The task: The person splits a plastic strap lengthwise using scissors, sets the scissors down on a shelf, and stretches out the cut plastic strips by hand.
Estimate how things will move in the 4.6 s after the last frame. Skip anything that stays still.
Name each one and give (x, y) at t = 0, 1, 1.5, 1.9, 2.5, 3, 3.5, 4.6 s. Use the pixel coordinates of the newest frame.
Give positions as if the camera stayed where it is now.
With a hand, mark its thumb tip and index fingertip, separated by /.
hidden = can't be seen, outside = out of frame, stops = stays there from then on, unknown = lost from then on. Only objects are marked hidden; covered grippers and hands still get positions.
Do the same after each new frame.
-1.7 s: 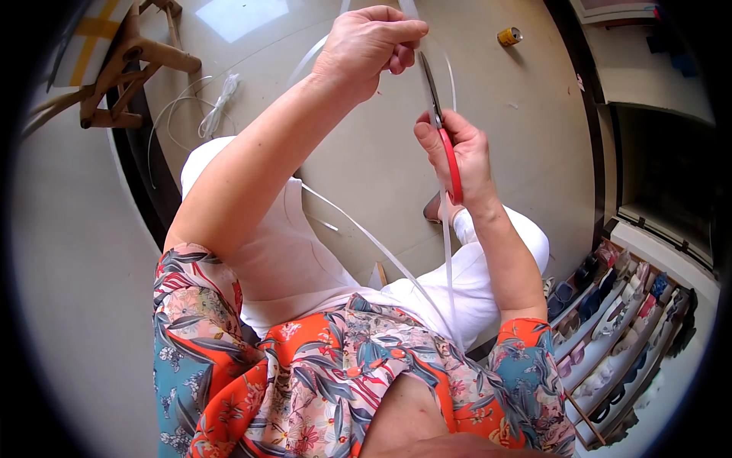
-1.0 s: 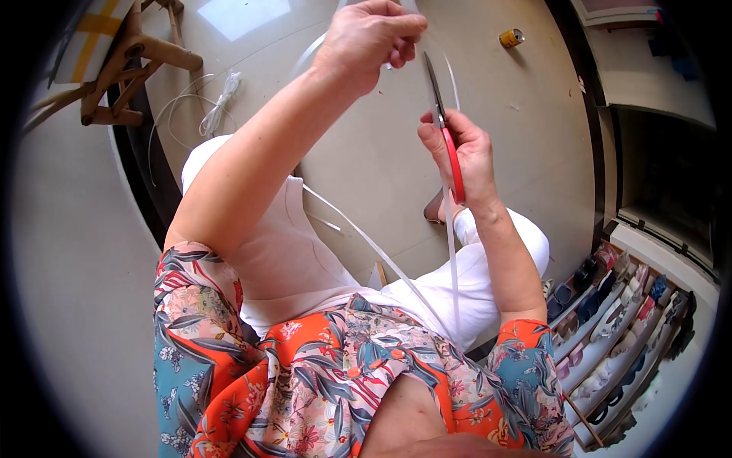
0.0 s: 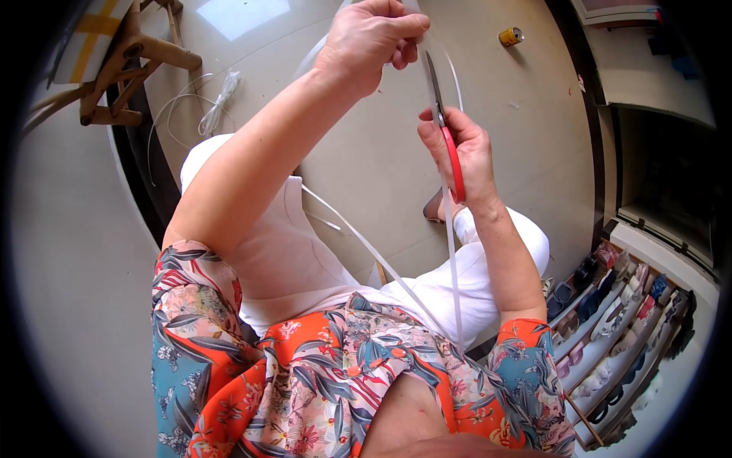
left hand: (423, 17)/(412, 23) (421, 12)/(410, 17) outside/(400, 4) (418, 2)/(408, 13) (408, 4)/(405, 7) (413, 15)/(411, 16) (395, 2)/(390, 5) (424, 38)/(418, 13)

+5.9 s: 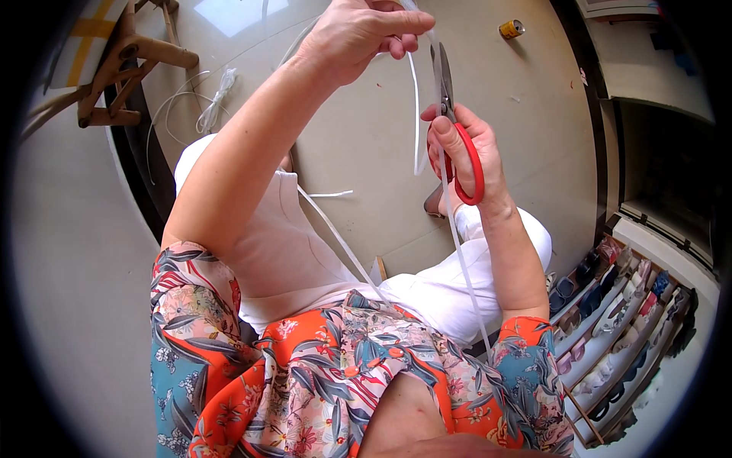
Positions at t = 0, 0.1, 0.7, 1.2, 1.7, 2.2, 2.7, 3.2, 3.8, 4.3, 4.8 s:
long white plastic strap: (438, 94) (436, 94) (437, 96) (432, 96) (420, 93) (431, 97) stops
left hand: (424, 18)/outside (429, 26)/outside (423, 27)/(420, 2) (420, 23)/(419, 5) (406, 4)/outside (422, 18)/(421, 14) outside/(405, 3) (415, 12)/(418, 16) outside/(401, 2) (414, 15)/(414, 22) (417, 22)/(419, 30)

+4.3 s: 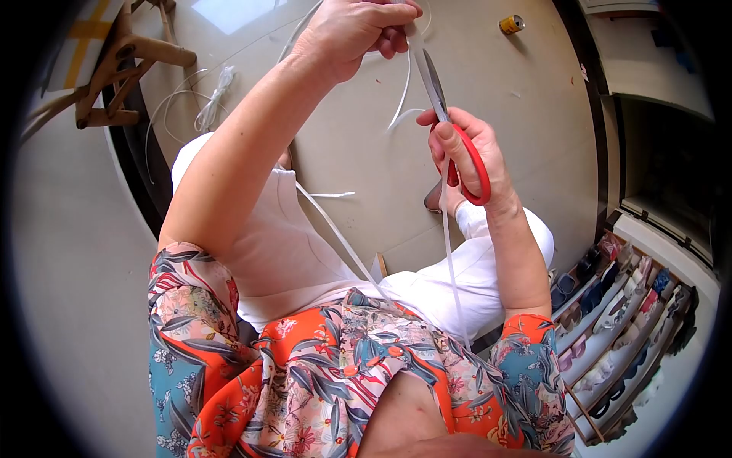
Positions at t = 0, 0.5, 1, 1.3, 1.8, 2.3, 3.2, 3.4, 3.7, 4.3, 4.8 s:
left hand: (412, 10)/(413, 17) (416, 17)/(418, 25) outside/(403, 7) outside/(404, 6) outside/(408, 9) (412, 8)/(407, 16) (406, 2)/(402, 9) (413, 12)/(408, 20) outside (408, 6)/(404, 13) outside
right hand: (435, 122)/(422, 127) (432, 120)/(424, 124) (425, 127)/(420, 130) (426, 129)/(420, 130) (426, 126)/(424, 135) (427, 122)/(422, 130) (421, 127)/(419, 128) stops

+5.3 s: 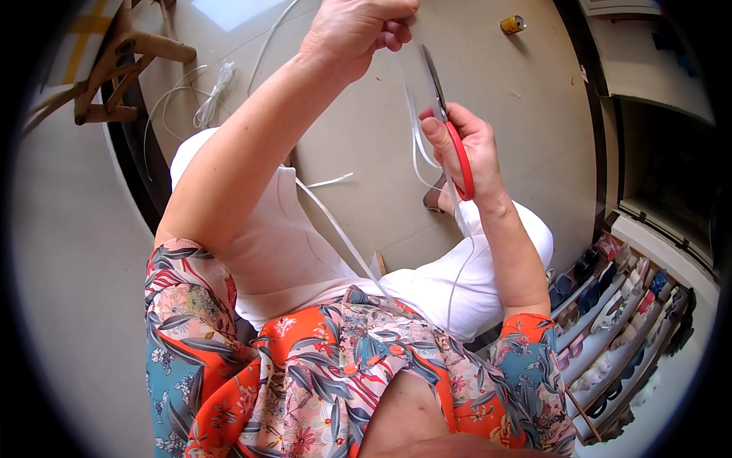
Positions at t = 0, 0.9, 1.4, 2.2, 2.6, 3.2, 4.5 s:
left hand: (412, 2)/(406, 8) (412, 1)/(403, 7) (413, 3)/(405, 8) (422, 17)/(412, 21) outside/(403, 1) (424, 16)/(415, 22) outside/(403, 1)

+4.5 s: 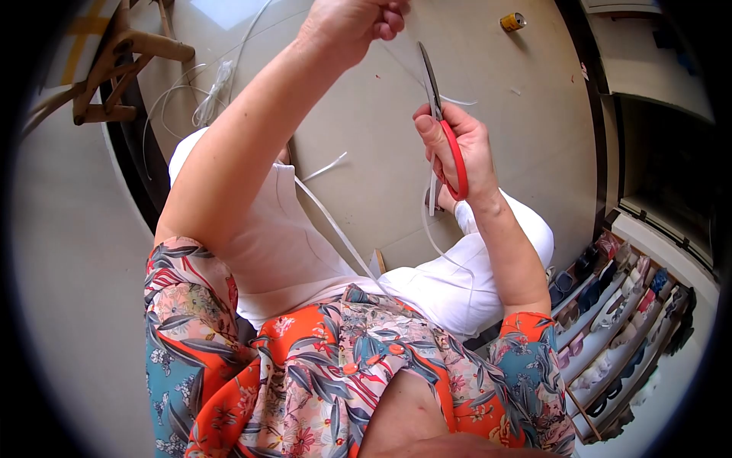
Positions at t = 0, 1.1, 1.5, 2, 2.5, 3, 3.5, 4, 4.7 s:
left hand: outside outside (418, 8)/(409, 13) outside/(407, 6) (419, 6)/(413, 11) outside outside/(402, 5) outside (422, 12)/(412, 18)

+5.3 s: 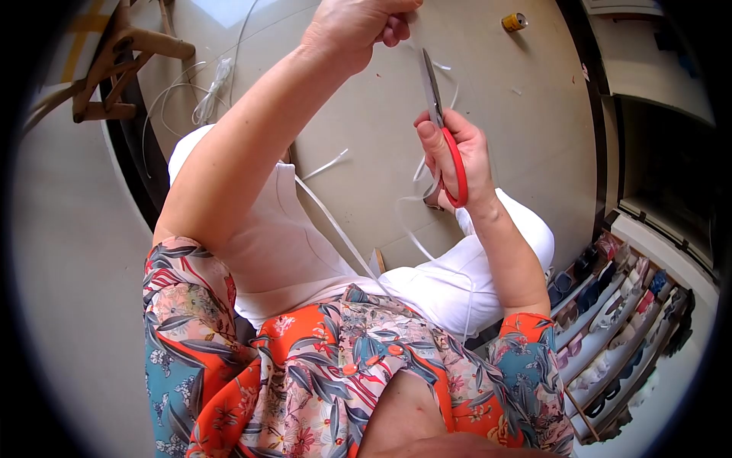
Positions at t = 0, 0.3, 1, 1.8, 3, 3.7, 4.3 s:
left hand: outside/(406, 3) (424, 6)/(415, 13) (423, 4)/(413, 12) (426, 15)/(423, 21) (411, 3)/(411, 5) (423, 9)/(418, 3) outside

